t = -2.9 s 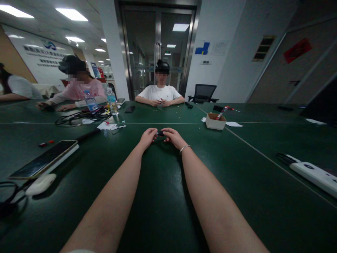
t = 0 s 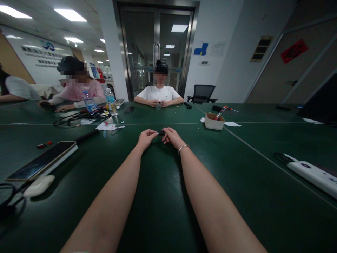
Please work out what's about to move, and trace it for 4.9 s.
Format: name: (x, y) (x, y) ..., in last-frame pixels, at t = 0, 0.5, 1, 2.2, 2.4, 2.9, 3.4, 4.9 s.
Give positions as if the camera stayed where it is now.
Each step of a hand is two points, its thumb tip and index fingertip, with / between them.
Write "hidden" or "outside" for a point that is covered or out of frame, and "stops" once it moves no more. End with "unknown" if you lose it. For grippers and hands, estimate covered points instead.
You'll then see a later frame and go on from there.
left hand: (158, 134)/(157, 133) (158, 134)/(157, 133) (158, 133)/(156, 133) (156, 131)/(156, 137) (153, 129)/(154, 136) (155, 130)/(155, 138) (155, 130)/(154, 139) (158, 133)/(156, 133)

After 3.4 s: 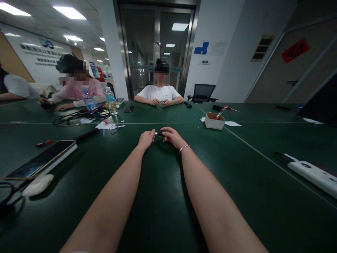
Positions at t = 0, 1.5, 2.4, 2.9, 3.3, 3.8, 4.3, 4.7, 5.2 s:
left hand: (155, 130)/(154, 139) (158, 132)/(156, 132) stops

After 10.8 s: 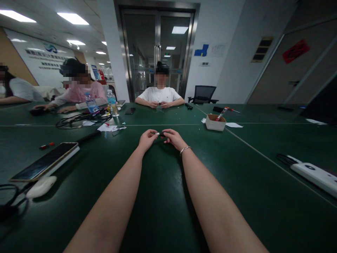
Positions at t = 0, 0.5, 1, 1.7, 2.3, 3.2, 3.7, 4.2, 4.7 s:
left hand: (158, 134)/(157, 133) (158, 135)/(158, 133) (157, 134)/(157, 136) (157, 133)/(156, 137) (156, 132)/(155, 141) (157, 133)/(157, 137) (156, 131)/(156, 138) (158, 134)/(158, 133) (156, 133)/(158, 133)

